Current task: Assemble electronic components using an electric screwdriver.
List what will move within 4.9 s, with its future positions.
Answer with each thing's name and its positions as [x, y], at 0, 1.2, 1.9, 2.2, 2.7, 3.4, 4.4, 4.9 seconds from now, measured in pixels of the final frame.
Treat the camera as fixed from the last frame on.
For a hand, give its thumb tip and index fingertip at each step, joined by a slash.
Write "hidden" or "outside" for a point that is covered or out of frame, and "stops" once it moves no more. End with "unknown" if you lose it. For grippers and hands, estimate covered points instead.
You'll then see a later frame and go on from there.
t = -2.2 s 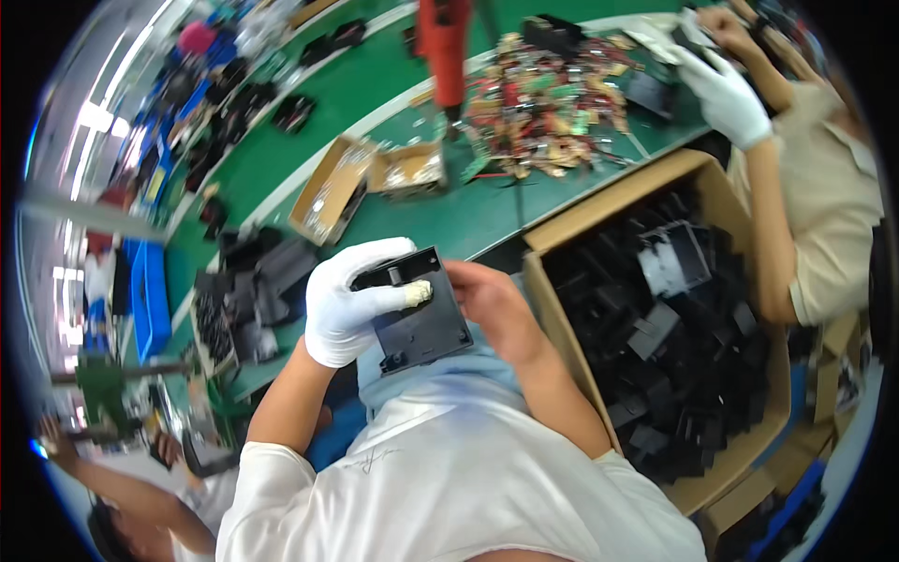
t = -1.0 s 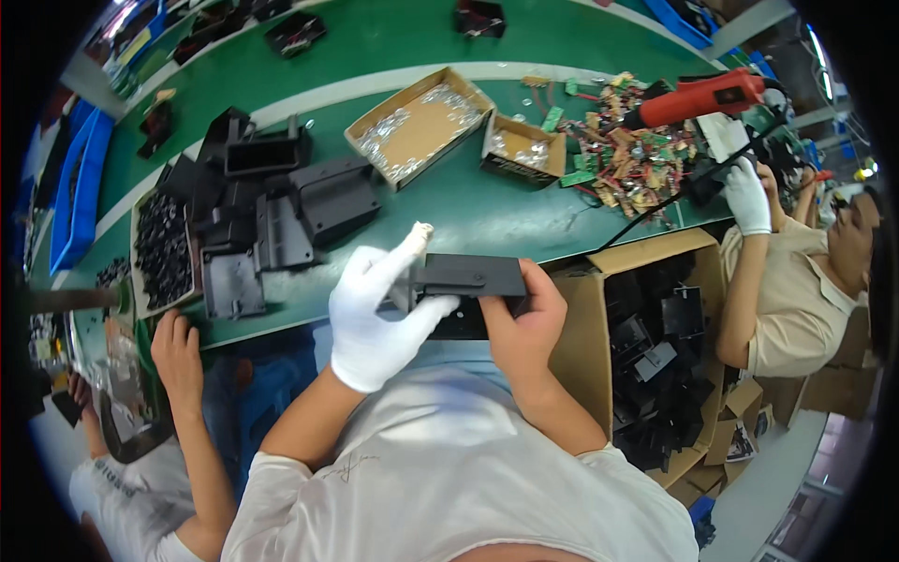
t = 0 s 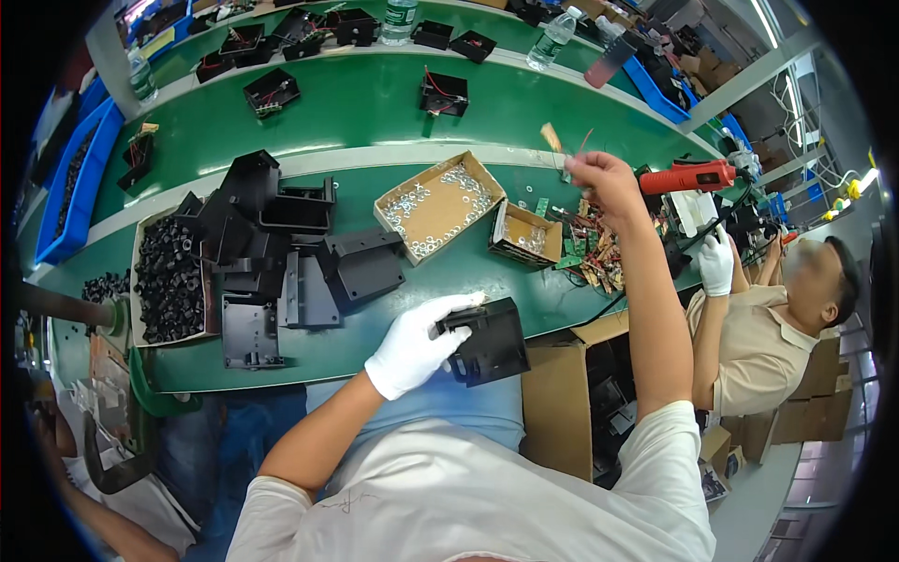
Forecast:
black plastic housing: [485, 341] [470, 355] [469, 319] [490, 329] [482, 330] [478, 322] [460, 293] [451, 302]
small circuit board with wires and potentiometer: [559, 145] [486, 320] [451, 280] [451, 294] [459, 295] [446, 282] [438, 265] [433, 278]
left hand: [460, 337]/[477, 299] [441, 342]/[459, 306] [439, 313]/[444, 270] [455, 326]/[463, 287] [469, 382]/[475, 338] [471, 361]/[469, 323] [449, 339]/[446, 330] [442, 324]/[446, 317]
right hand: [572, 180]/[571, 174] [494, 360]/[494, 356] [535, 356]/[539, 344] [498, 377]/[489, 368] [494, 380]/[485, 381] [489, 372]/[481, 372] [542, 220]/[541, 220] [529, 228]/[526, 223]

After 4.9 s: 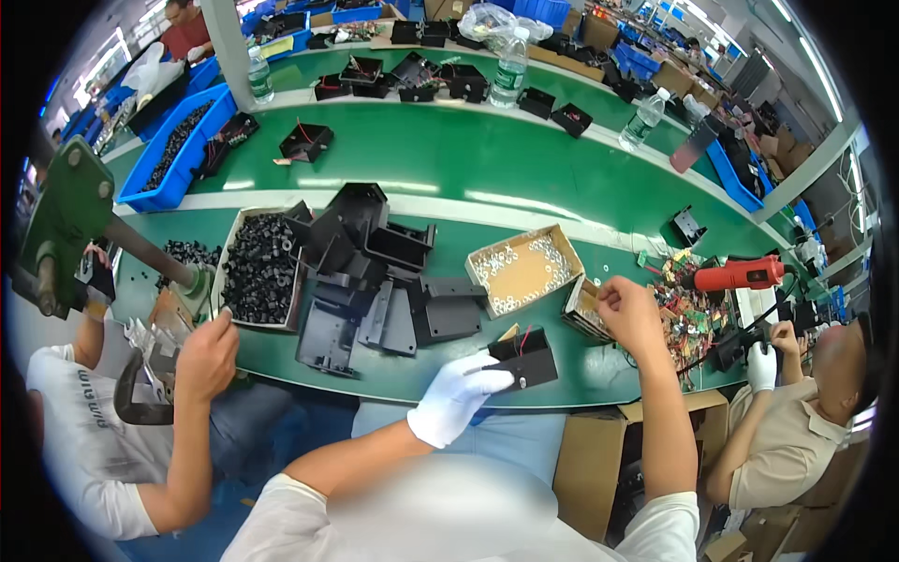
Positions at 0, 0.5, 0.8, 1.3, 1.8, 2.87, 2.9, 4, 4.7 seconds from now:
black plastic housing: [521, 360] [544, 353] [535, 353] [526, 358] [521, 354] [558, 369] [554, 370] [518, 369] [559, 377]
small circuit board with wires and potentiometer: [511, 334] [525, 331] [517, 332] [509, 339] [505, 336] [534, 344] [531, 345] [504, 346] [535, 347]
red electric screwdriver: [736, 275] [736, 275] [736, 275] [736, 275] [736, 275] [744, 280] [741, 274] [632, 448] [699, 464]
small metal washer: hidden [563, 383] [554, 382] [541, 379] [546, 376] hidden hidden hidden hidden
small metal nut: hidden hidden hidden hidden [575, 325] [547, 386] [546, 385] hidden hidden
left hand: [509, 378]/[514, 372] [525, 376]/[532, 376] [533, 381]/[537, 382] [518, 377]/[529, 376] [524, 371]/[533, 376] [526, 385]/[536, 389] [525, 383]/[535, 387] [540, 374]/[547, 379] [551, 387]/[555, 374]
right hand: [604, 308]/[603, 304] [567, 387]/[575, 371] [561, 391]/[572, 378] [529, 274]/[526, 262] [584, 337]/[584, 319] [730, 271]/[733, 267] [737, 263]/[739, 258] [629, 501]/[631, 472] [713, 543]/[752, 472]

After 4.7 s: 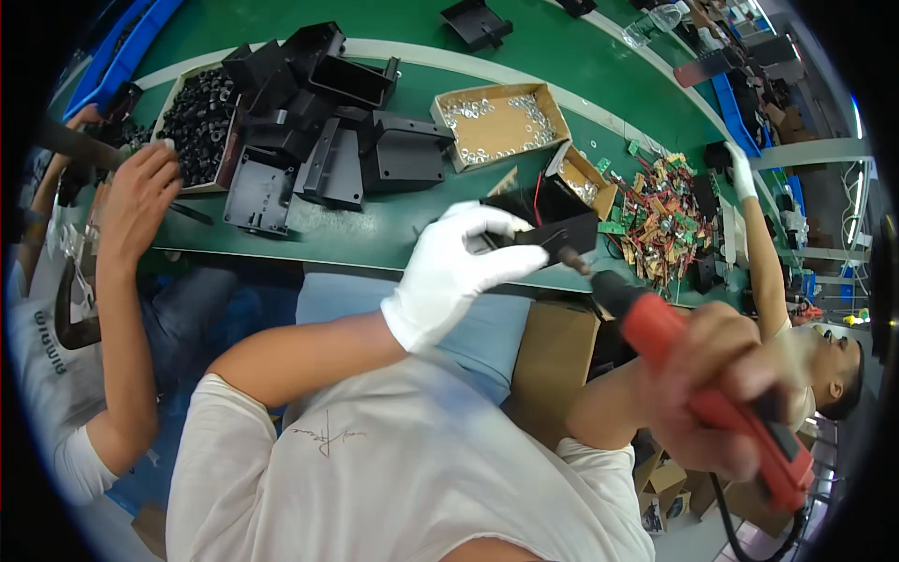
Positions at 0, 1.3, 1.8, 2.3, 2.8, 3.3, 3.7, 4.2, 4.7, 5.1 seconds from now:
black plastic housing: [545, 222] [607, 34] [308, 4] stops
black plastic housing: [475, 24] [475, 24] [315, 7] [648, 242] [527, 263] [506, 228] [521, 263] [527, 265] [499, 274] [432, 313]
small circuit board with wires and potentiometer: [506, 184] hidden outside outside outside outside outside outside outside hidden
small circuit board with wires and potentiometer: hidden hidden hidden hidden hidden hidden hidden hidden [664, 142] [567, 236]
red electric screwdriver: [702, 379] [734, 228] [750, 191] stops
left hand: [518, 253]/[523, 238] [554, 70]/[545, 46] [298, 17]/[282, 20] [568, 163]/[596, 160] [468, 261]/[484, 225] [467, 231]/[481, 203] [478, 249]/[500, 224] [485, 244]/[506, 218] [480, 254]/[496, 238] [475, 294]/[498, 309]
right hand: [725, 493]/[788, 411] [601, 235]/[607, 224] [589, 233]/[605, 222] [549, 253]/[572, 195] [511, 275]/[533, 258] [599, 252]/[620, 216] [664, 241]/[670, 220] [621, 137]/[620, 135] [678, 147]/[667, 111] [597, 248]/[568, 207]

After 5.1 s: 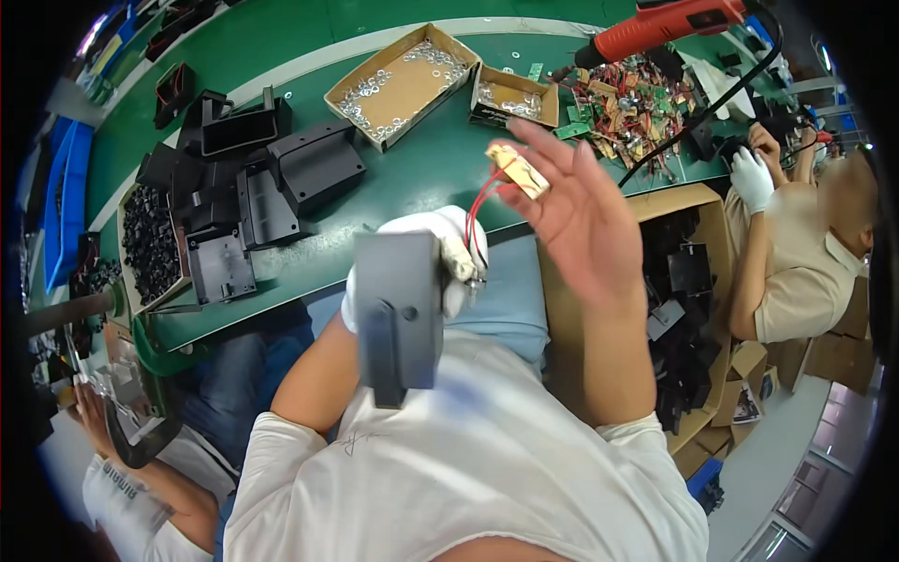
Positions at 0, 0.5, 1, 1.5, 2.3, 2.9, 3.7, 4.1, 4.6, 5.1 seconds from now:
black plastic housing: [399, 312] [487, 288] [467, 239] [472, 228] [457, 241] [448, 237] [468, 238] [458, 243] [460, 235] [459, 216]
small circuit board with wires and potentiometer: [517, 171] [462, 172] [610, 179] [612, 277] [505, 318] [480, 219] [434, 197] [408, 218] [416, 213] hidden
left hand: [434, 277]/[466, 282] [452, 260]/[470, 237] [437, 234]/[434, 197] [464, 243]/[449, 200] [428, 243]/[433, 227] [421, 221]/[435, 208] [434, 312]/[427, 251] [437, 294]/[445, 253] [450, 284]/[462, 256] [450, 273]/[452, 251]
right hand: [552, 172]/[508, 140] [502, 252]/[493, 233] [602, 244]/[583, 220] [548, 251]/[557, 227] [474, 281]/[469, 268] [492, 264]/[502, 242] [477, 300]/[471, 299] [471, 301]/[465, 298] [482, 294]/[476, 296] [482, 278]/[478, 272]

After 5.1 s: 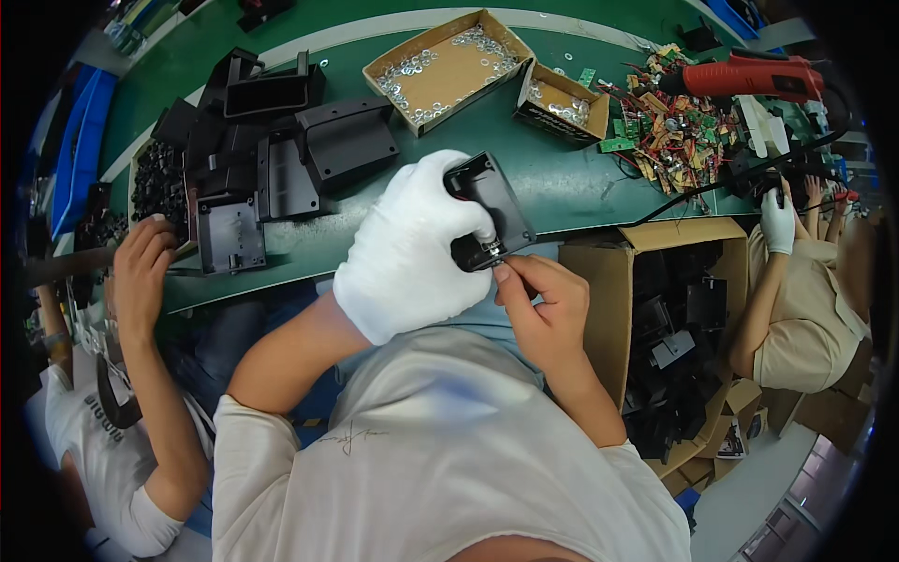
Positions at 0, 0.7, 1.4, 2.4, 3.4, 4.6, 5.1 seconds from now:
black plastic housing: [489, 211] [448, 219] [448, 200] [497, 205] [485, 198] [500, 206] [472, 207]
small circuit board with wires and potentiometer: hidden hidden hidden hidden hidden [462, 230] [445, 224]
small metal washer: hidden hidden hidden [527, 229] [510, 210] hidden hidden
small metal nut: hidden hidden hidden hidden hidden [530, 229] [490, 208]
left hand: [471, 268]/[476, 246] [428, 235]/[449, 199] [439, 212]/[460, 184] [520, 256]/[495, 232] [505, 236]/[492, 229] [521, 249]/[496, 234] [479, 219]/[464, 227]
right hand: [502, 277]/[498, 271] [560, 391]/[565, 391] [567, 96]/[562, 88] [539, 239]/[551, 219] [497, 56]/[497, 48] [556, 219]/[565, 197] [738, 77]/[740, 57]

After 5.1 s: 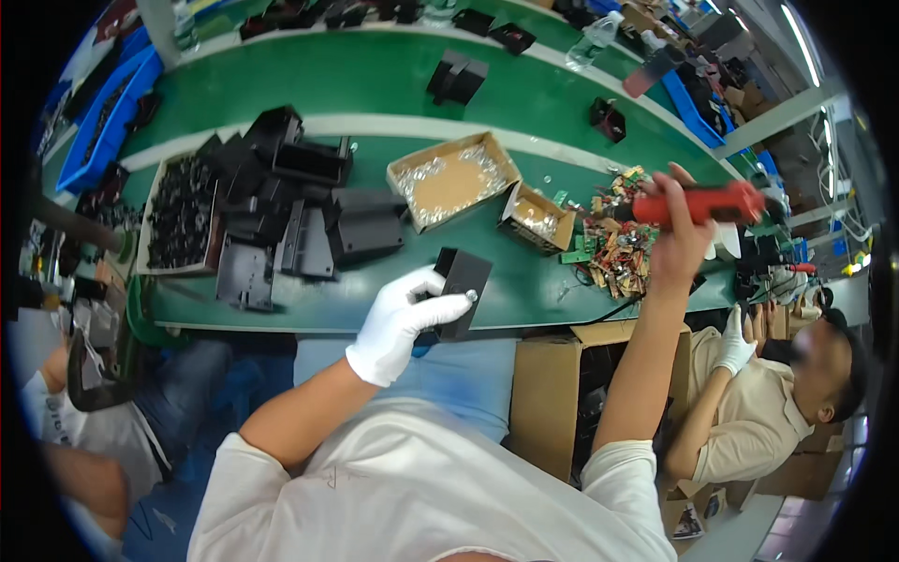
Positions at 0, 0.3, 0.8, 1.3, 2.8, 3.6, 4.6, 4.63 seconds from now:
black plastic housing: [458, 292] [461, 286] [469, 288] [473, 283] [417, 66] hidden [330, 77] [330, 77]
black plastic housing: [457, 79] [457, 79] [457, 79] [457, 79] [457, 79] [434, 59] [472, 329] [469, 324]
small circuit board with wires and potentiometer: [434, 301] [426, 297] hidden hidden hidden hidden [301, 81] [301, 81]
red electric screwdriver: [691, 205] [650, 317] [585, 366] [602, 352] [671, 231] [691, 191] stops
left hand: [462, 302]/[449, 308] [467, 308]/[455, 309] [481, 319]/[464, 314] [484, 310]/[466, 315] [426, 68]/[405, 46] [370, 72]/[407, 27] [451, 312]/[470, 287] [451, 311]/[465, 281]
right hand: [683, 194]/[689, 174] [703, 306]/[722, 275] [592, 433]/[614, 382] [605, 463]/[589, 391] [581, 264]/[585, 251] [557, 286]/[578, 271] [481, 336]/[497, 316] [480, 337]/[497, 314]

